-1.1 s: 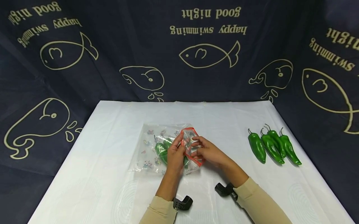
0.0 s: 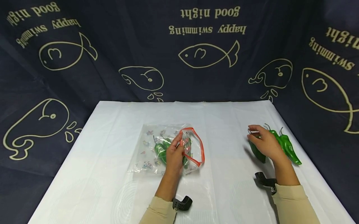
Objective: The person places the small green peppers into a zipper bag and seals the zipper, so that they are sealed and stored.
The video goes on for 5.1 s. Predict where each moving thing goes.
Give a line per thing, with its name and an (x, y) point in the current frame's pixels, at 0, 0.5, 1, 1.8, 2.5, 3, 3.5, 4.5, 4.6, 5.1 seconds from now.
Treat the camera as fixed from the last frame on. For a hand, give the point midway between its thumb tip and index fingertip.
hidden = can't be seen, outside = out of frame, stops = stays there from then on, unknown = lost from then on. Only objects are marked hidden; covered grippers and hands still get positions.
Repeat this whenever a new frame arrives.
green pepper: (256, 149) (256, 149) (256, 147) (251, 147) (243, 145) (233, 143) (221, 140) (197, 147) (196, 148) (194, 150)
right hand: (249, 131) (259, 135) (257, 138) (251, 138) (245, 138) (236, 136) (225, 133) (200, 142) (199, 143) (196, 146)

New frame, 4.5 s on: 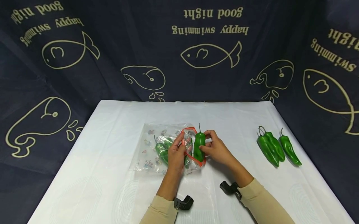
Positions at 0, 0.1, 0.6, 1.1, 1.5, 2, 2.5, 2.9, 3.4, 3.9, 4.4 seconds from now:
green pepper: (199, 147) (197, 147) (195, 150) (195, 150) (193, 154) (192, 154) (185, 157) stops
right hand: (202, 142) (200, 143) (197, 146) (197, 146) (196, 149) (196, 148) (195, 148) (200, 144) (221, 137) (248, 135) (266, 138)

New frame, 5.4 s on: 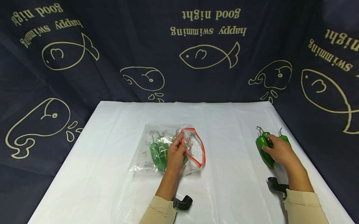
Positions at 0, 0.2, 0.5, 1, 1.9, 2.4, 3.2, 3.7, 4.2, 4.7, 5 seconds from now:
green pepper: (264, 151) (263, 151) (261, 152) (256, 152) (232, 147) (217, 146) (197, 147) (193, 151) (190, 155) (187, 159) (187, 159)
right hand: (266, 143) (265, 143) (263, 144) (257, 144) (234, 140) (218, 138) (200, 140) (195, 146) (193, 148) (193, 147) (198, 147)

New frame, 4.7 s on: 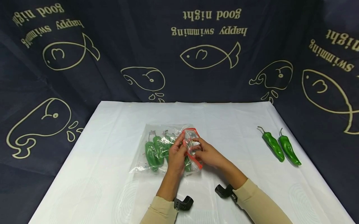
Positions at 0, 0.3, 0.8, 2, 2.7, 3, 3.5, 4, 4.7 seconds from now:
green pepper: (274, 146) (274, 146) (274, 146) (274, 146) (272, 147) (272, 147) (268, 148) (260, 144) (229, 141)
right hand: (194, 147) (199, 147) (219, 141) (265, 133) (269, 137) (269, 139) (265, 138) (256, 134) (226, 133)

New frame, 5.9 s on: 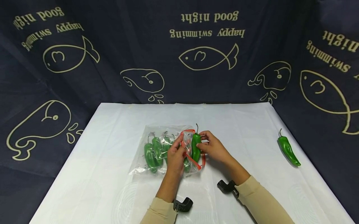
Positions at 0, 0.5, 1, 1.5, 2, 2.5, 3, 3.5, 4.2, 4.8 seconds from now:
green pepper: (196, 147) (195, 151) (194, 153) (193, 154) stops
right hand: (198, 140) (197, 146) (196, 150) (196, 152) (196, 152) (197, 150) (196, 150) (211, 140) (252, 132) (282, 139)

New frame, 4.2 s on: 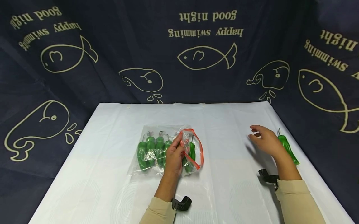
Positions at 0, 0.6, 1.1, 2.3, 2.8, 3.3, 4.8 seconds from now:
green pepper: (287, 148) (287, 148) (286, 149) (269, 144) (251, 140) (226, 140) (195, 150)
right hand: (251, 131) (281, 138) (288, 144) (269, 137) (250, 134) (226, 135) (197, 144)

